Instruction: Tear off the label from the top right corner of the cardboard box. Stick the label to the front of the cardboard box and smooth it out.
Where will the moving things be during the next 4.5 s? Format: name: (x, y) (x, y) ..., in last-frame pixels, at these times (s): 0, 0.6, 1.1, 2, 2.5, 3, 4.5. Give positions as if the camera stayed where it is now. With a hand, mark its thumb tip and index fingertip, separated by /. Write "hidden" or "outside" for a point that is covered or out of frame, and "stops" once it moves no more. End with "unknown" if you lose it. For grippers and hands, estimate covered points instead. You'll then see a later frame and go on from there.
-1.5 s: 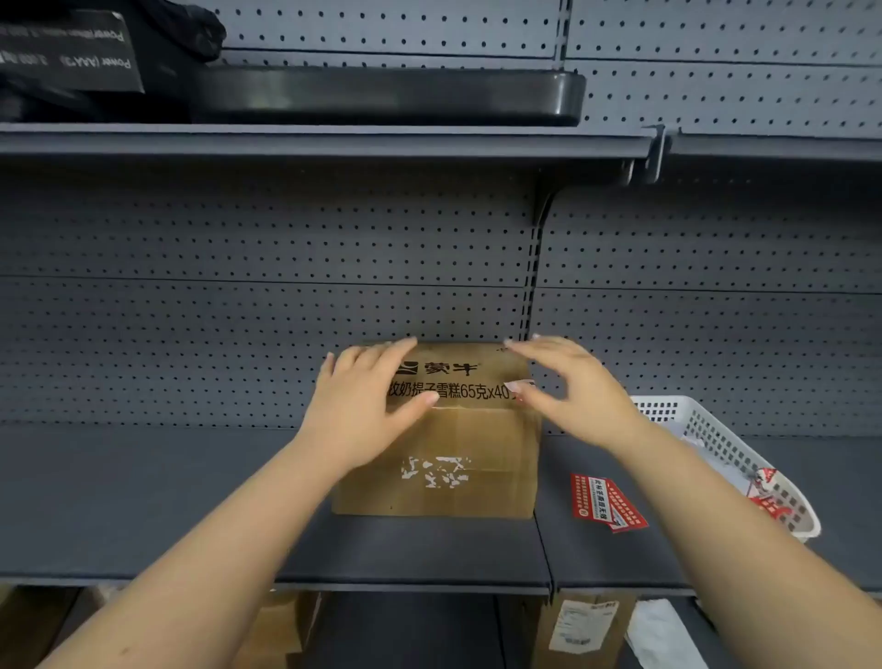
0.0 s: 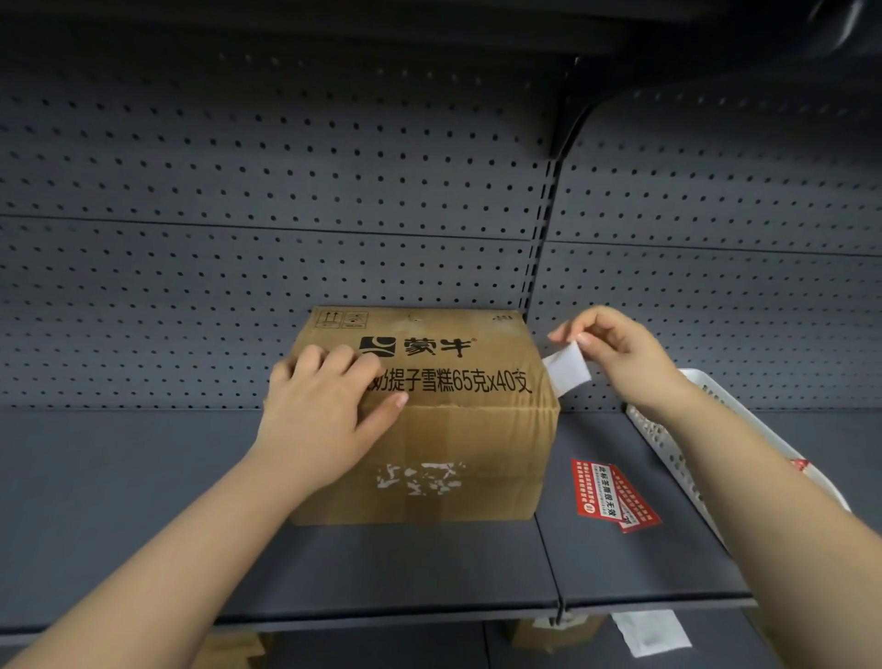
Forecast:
red and white sticker label: (566, 368) (618, 380) (457, 547) (425, 487) (427, 482) (423, 483) (423, 473)
left hand: (401, 392)/(375, 380) (399, 385)/(383, 365) (454, 525)/(432, 530) (399, 471)/(384, 481) (406, 470)/(385, 481) (394, 524)/(390, 477) (374, 584)/(391, 505)
right hand: (577, 334)/(566, 342) (619, 358)/(634, 348) (438, 529)/(425, 489) (447, 474)/(462, 475) (445, 468)/(463, 468) (461, 508)/(459, 460) (465, 558)/(443, 495)

